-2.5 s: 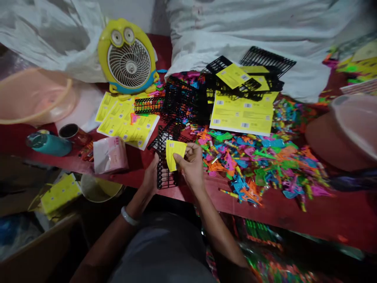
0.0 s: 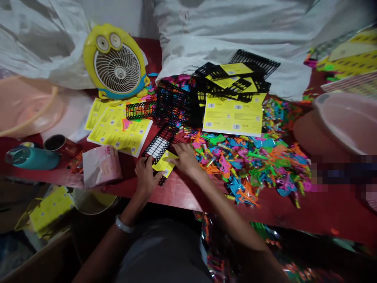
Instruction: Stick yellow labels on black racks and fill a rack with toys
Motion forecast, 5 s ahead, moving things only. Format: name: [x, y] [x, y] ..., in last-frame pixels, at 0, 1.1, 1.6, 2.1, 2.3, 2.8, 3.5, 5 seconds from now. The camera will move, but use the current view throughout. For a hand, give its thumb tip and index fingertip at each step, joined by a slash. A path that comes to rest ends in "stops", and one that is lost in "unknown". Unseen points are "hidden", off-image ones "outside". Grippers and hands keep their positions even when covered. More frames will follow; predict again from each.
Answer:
sheet of yellow labels: [233, 115] [233, 115] [233, 115] [224, 115] [228, 112] [212, 150] [179, 186] [169, 194]
black plastic rack: hidden [170, 112] [160, 142] [159, 149] [160, 148] [159, 142] [159, 142] [157, 133]
yellow label: hidden hidden hidden hidden hidden hidden [171, 165] [183, 140]
left hand: [161, 169]/[151, 157] [152, 168]/[150, 163] [160, 151]/[157, 154] [156, 159]/[151, 151] [156, 160]/[150, 151] [154, 144]/[177, 151] [167, 186]/[170, 177] [163, 148]/[155, 145]
right hand: [166, 156]/[170, 146] [179, 121]/[172, 111] [201, 122]/[207, 112] [247, 117]/[253, 120] [255, 108]/[266, 112] [244, 173]/[238, 163] [168, 177]/[165, 168] [196, 140]/[199, 142]

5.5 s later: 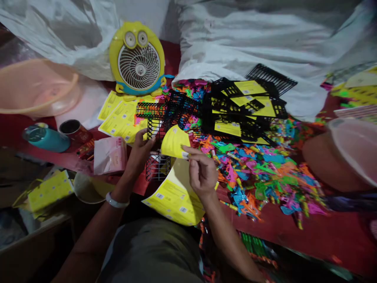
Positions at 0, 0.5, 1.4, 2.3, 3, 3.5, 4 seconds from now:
sheet of yellow labels: [177, 197] [177, 197] [177, 197] [177, 197] [177, 197] [177, 197] [176, 187]
black plastic rack: [157, 149] [140, 165] [132, 154] [133, 154] [201, 116] [254, 87] [246, 94]
yellow label: [175, 142] [143, 162] [133, 149] [134, 150] [137, 141] [249, 87] [247, 93]
left hand: [155, 137]/[151, 131] [141, 148]/[145, 149] [123, 132]/[141, 136] [135, 140]/[142, 141] unknown
right hand: [191, 162]/[188, 158] [164, 177]/[156, 174] [156, 163]/[148, 160] [155, 162]/[150, 161] [145, 172]/[133, 166] [214, 121]/[214, 109] [165, 172]/[164, 169]

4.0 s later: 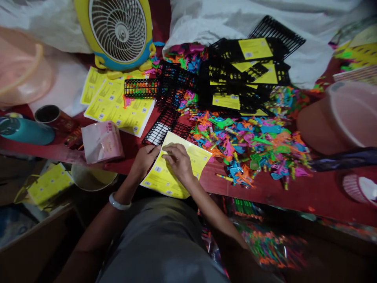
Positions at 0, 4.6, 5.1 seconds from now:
sheet of yellow labels: [176, 167] [161, 161] [161, 161]
black plastic rack: [141, 88] hidden [184, 162]
right hand: [163, 153]/[162, 151] [194, 157]/[209, 151] [188, 155]/[203, 149]

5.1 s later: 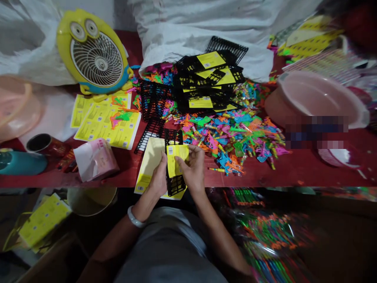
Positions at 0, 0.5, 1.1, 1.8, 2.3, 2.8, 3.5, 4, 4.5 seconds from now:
sheet of yellow labels: [153, 167] [153, 167] [153, 167] [165, 167] [170, 164] [170, 165] [164, 174] [163, 167] [163, 167]
black plastic rack: [175, 163] [174, 166] [160, 161] [226, 57] stops
yellow label: [177, 160] [174, 162] [155, 152] [227, 56] stops
yellow label: hidden hidden hidden [153, 185] [153, 179] [153, 176] [168, 184] [187, 160] [182, 144]
left hand: [167, 150]/[178, 151] [172, 153]/[177, 151] [160, 146]/[162, 145] [144, 168]/[141, 165] [147, 170]/[147, 179] [148, 171]/[148, 179] [143, 169]/[145, 173] [162, 110]/[143, 102] unknown
right hand: [177, 156]/[188, 148] [184, 157]/[195, 139] [169, 179]/[172, 157] [164, 156]/[162, 154] [148, 179]/[146, 177] [151, 181]/[149, 183] [181, 174]/[182, 176] [189, 150]/[192, 148] [180, 143]/[185, 138]

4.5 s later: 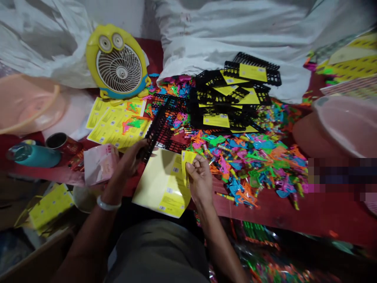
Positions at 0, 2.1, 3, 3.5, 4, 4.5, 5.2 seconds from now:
sheet of yellow labels: [164, 183] [164, 183] [164, 183] [154, 185] [155, 183] [156, 190] [166, 181]
black plastic rack: hidden [175, 168] [218, 79] stops
yellow label: [188, 165] [177, 162] [218, 75] stops
yellow label: hidden hidden [170, 205] [157, 204] [158, 202] [160, 210] [212, 183]
right hand: [186, 163]/[193, 157] [187, 146]/[187, 149] [171, 194]/[167, 192] [150, 207]/[145, 204] [151, 204]/[145, 204] [155, 204]/[148, 206] [217, 164]/[219, 165]

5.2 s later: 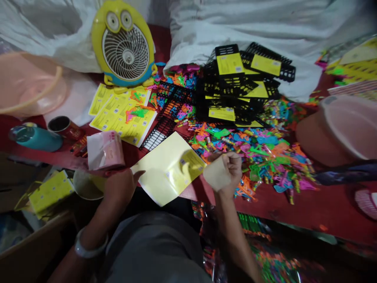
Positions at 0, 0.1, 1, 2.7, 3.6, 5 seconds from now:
sheet of yellow labels: [168, 168] [168, 168] [168, 168] [168, 168] [168, 168] [173, 150]
black plastic rack: [176, 94] [176, 94] [167, 106] [161, 154] [221, 105] [246, 63]
yellow label: [216, 173] [209, 164] [198, 144] [163, 147] [216, 103] [248, 61]
left hand: [147, 171]/[131, 181] [159, 139]/[150, 140] [164, 109]/[161, 109] [152, 147]/[163, 153] [153, 149]/[157, 154] [160, 171]/[161, 156]
right hand: [223, 154]/[224, 156] [213, 152]/[216, 154] [198, 138]/[208, 134] [154, 210]/[151, 172] [247, 100]/[234, 110] [201, 153]/[206, 155]

